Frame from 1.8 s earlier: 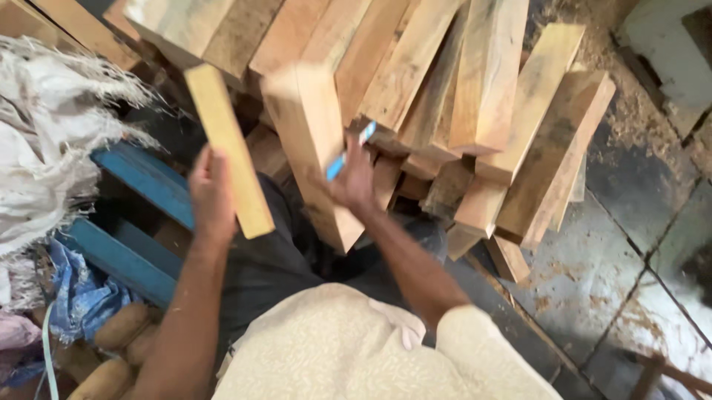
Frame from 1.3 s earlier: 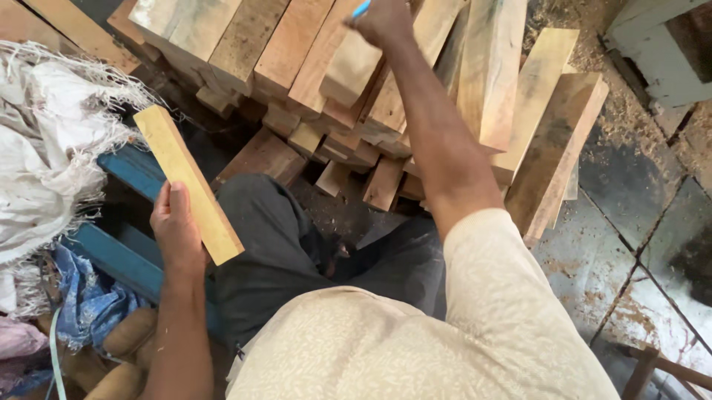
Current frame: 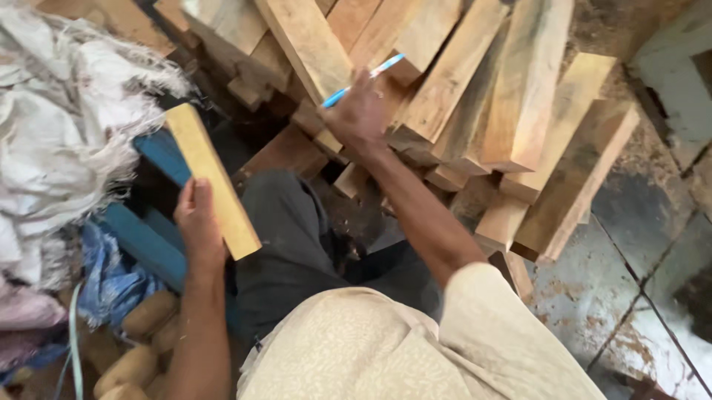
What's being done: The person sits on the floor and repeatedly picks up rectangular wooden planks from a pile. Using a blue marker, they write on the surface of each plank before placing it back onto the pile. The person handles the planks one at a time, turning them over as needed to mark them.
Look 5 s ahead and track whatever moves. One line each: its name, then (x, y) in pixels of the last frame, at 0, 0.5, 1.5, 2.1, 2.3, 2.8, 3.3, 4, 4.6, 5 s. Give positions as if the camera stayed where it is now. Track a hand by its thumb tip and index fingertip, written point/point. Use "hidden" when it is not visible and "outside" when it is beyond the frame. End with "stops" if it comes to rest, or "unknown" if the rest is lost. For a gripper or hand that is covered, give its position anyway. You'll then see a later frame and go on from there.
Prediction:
yellow wooden straightedge: (212, 181) (243, 172) (346, 189) (357, 181) (357, 181) (358, 177) (357, 179) (353, 186) (317, 175) (363, 183)
blue and white marker: (364, 80) (445, 137) (391, 196) (411, 180) (402, 176) (400, 176) (391, 209) (405, 170) (389, 186) (395, 198)
square wooden plank: (308, 50) (384, 159) (361, 193) (369, 186) (370, 188) (370, 189) (370, 185) (367, 189) (358, 185) (376, 185)
left hand: (200, 182)/(212, 176) (230, 174)/(243, 161) (346, 189)/(349, 179) (358, 181)/(358, 171) (359, 180)/(358, 172) (359, 179)/(357, 169) (359, 179)/(356, 168) (355, 185)/(353, 176) (314, 175)/(319, 167) (364, 184)/(365, 177)
right hand: (323, 109)/(360, 73) (407, 143)/(444, 113) (360, 201)/(380, 192) (408, 174)/(400, 163) (396, 171)/(390, 161) (392, 171)/(388, 161) (378, 205)/(377, 205) (388, 172)/(390, 153) (349, 210)/(384, 177) (356, 203)/(392, 186)

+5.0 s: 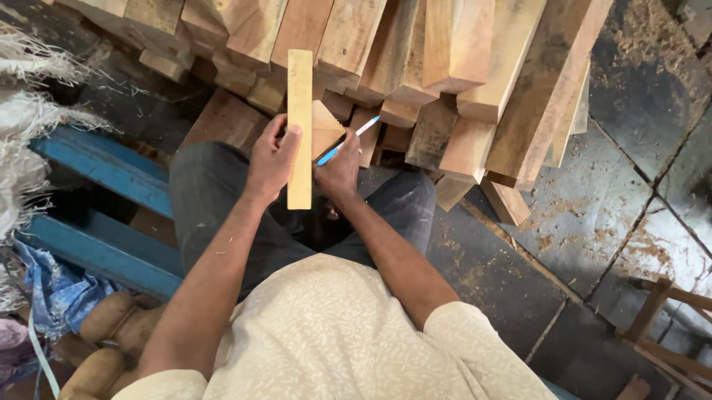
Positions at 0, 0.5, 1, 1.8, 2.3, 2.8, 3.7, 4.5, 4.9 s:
yellow wooden straightedge: (299, 129) (302, 126) (300, 129) (300, 122) (300, 124) (301, 123) (305, 127) (167, 164) (170, 174)
blue and white marker: (348, 140) (346, 137) (345, 135) (389, 85) (350, 110) (342, 114) (373, 132) (282, 146) (316, 130)
square wooden plank: (322, 129) (323, 126) (320, 128) (320, 121) (321, 126) (320, 133) (323, 128) (330, 145) (359, 168)
left hand: (298, 129)/(302, 122) (300, 126)/(307, 120) (300, 127)/(304, 121) (299, 121)/(300, 111) (300, 122)/(300, 111) (302, 123)/(301, 115) (305, 127)/(305, 118) (157, 166)/(171, 154) (152, 172)/(169, 158)
right hand: (307, 153)/(343, 127) (305, 151)/(341, 125) (309, 157)/(340, 123) (376, 72)/(371, 67) (335, 109)/(334, 98) (329, 114)/(327, 103) (354, 132)/(352, 128) (294, 174)/(292, 163) (319, 164)/(317, 144)

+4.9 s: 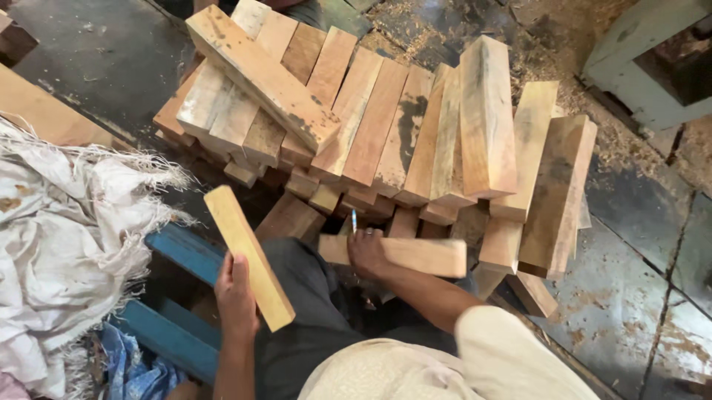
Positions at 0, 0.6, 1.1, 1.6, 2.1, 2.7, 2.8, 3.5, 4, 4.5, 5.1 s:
yellow wooden straightedge: (249, 258) (291, 220) (341, 226) (346, 223) (346, 223) (347, 219) (346, 217) (334, 222) (300, 239) (345, 219) (347, 216)
blue and white marker: (354, 222) (373, 223) (371, 239) (369, 238) (400, 222) (383, 211) (384, 209) (395, 260) (367, 225) (378, 226) (396, 203)
square wooden plank: (393, 254) (350, 211) (356, 227) (357, 227) (361, 226) (362, 229) (362, 226) (354, 224) (345, 237) (360, 219) (364, 217)
left hand: (238, 256)/(249, 244) (287, 224)/(293, 213) (340, 226)/(344, 220) (347, 222)/(347, 214) (347, 220)/(348, 213) (347, 219)/(348, 214) (347, 218)/(348, 211) (331, 220)/(335, 214) (295, 235)/(302, 227) (344, 218)/(348, 212) (348, 213)/(350, 209)
right hand: (356, 252)/(355, 235) (336, 242)/(366, 215) (336, 251)/(367, 234) (336, 254)/(368, 230) (391, 218)/(387, 208) (372, 209)/(369, 202) (373, 207)/(369, 202) (377, 261)/(378, 253) (349, 258)/(360, 215) (344, 241)/(379, 214) (387, 202)/(383, 195)

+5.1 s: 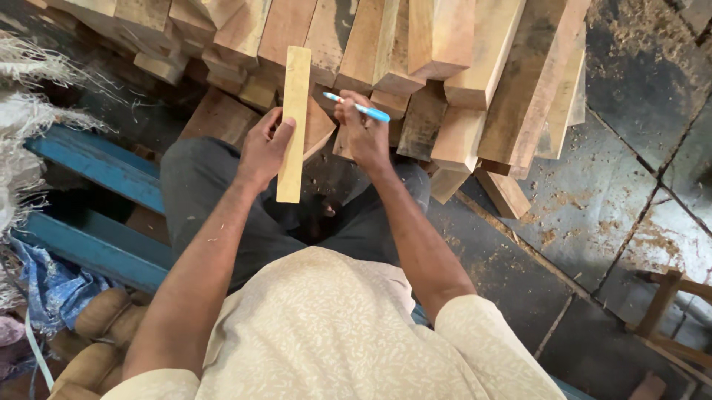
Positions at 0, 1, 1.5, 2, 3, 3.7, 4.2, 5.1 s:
yellow wooden straightedge: (294, 124) (296, 123) (266, 128) (185, 182) (190, 172) (196, 171) (151, 157) (285, 138)
blue and white marker: (357, 107) (357, 141) (356, 191) (332, 134) outside outside (359, 54) (341, 134)
square wooden plank: (315, 126) (316, 125) (313, 137) (300, 112) outside outside hidden hidden
square wooden plank: (218, 13) (218, 13) (218, 13) (218, 13) (218, 13) outside (251, 111) (304, 135)
left hand: (292, 121)/(298, 115) (295, 124)/(296, 116) (260, 127)/(272, 122) (172, 177)/(187, 165) (178, 166)/(191, 157) (184, 169)/(195, 156) (142, 160)/(161, 152) (279, 132)/(291, 128)
right hand: (346, 105)/(342, 96) (338, 136)/(334, 138) (340, 185)/(345, 171) (292, 153)/(326, 122) outside (226, 30)/outside (319, 93)/(354, 15) (304, 158)/(335, 127)

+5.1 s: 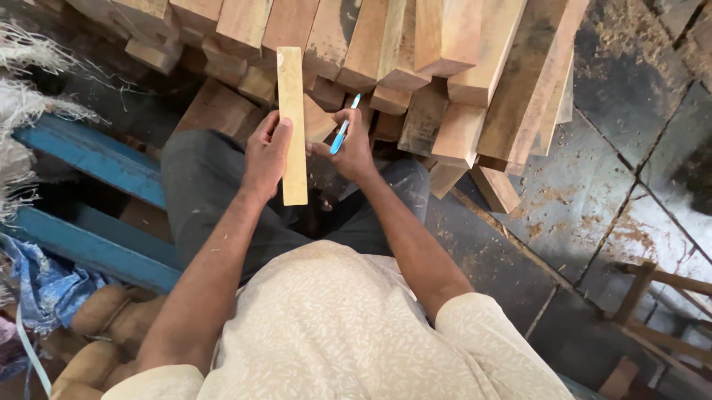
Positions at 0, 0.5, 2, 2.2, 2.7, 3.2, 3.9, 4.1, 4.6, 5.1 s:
yellow wooden straightedge: (291, 126) (291, 123) (293, 119) (294, 117) (284, 141) (267, 122) (302, 113) (301, 112) (305, 106) (304, 106)
blue and white marker: (345, 124) (354, 95) (339, 171) (352, 147) (318, 113) (357, 110) (346, 122) (366, 111) (351, 90) (347, 112)
square wooden plank: (314, 122) (319, 121) (319, 119) (319, 117) (307, 137) (315, 111) (329, 112) (331, 112) (333, 113) (329, 118)
left hand: (286, 119)/(297, 116) (289, 120)/(294, 112) (293, 116)/(295, 109) (292, 119)/(295, 111) (284, 141)/(288, 126) (264, 120)/(273, 110) (302, 109)/(307, 104) (301, 108)/(304, 102) (305, 104)/(306, 96) (303, 105)/(301, 96)
right hand: (307, 147)/(339, 117) (344, 90)/(337, 80) (324, 176)/(325, 176) (333, 155)/(332, 157) (326, 158)/(301, 102) (299, 143)/(339, 120) (312, 149)/(340, 117) (352, 112)/(355, 97) (340, 87)/(338, 81) (332, 110)/(333, 111)

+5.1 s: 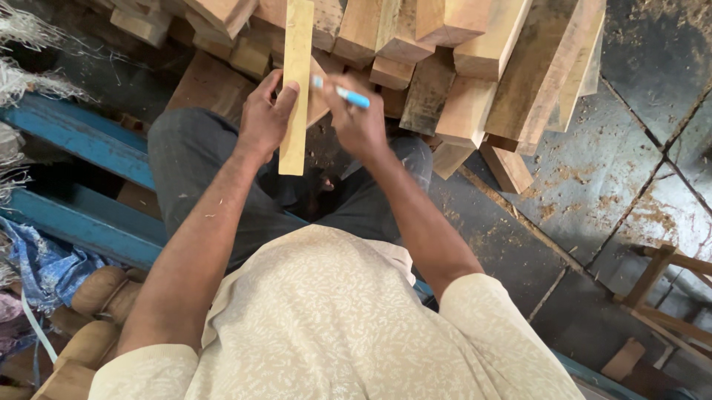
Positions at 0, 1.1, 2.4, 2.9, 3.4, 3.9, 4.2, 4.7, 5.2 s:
yellow wooden straightedge: (296, 87) (202, 140) (254, 139) (287, 99) (288, 96) (292, 98) (294, 96) (292, 96) (251, 105)
blue and white marker: (342, 92) (278, 112) (352, 119) (343, 106) (361, 98) (346, 83) (342, 83) (342, 115) (317, 69)
square wooden plank: (316, 100) (331, 110) (315, 120) (312, 100) (311, 100) (316, 102) (316, 104) (316, 99) (297, 99)
left hand: (294, 85)/(293, 75) (191, 139)/(209, 133) (246, 139)/(255, 127) (285, 91)/(296, 90) (287, 94)/(294, 85) (291, 94)/(293, 85) (292, 94)/(295, 85) (291, 92)/(293, 83) (242, 102)/(256, 95)
right hand: (326, 91)/(327, 91) (288, 141)/(290, 133) (294, 145)/(333, 117) (288, 131)/(327, 110) (320, 131)/(357, 83) (333, 78)/(331, 68) (329, 81)/(329, 70) (327, 114)/(326, 121) (331, 118)/(304, 62)

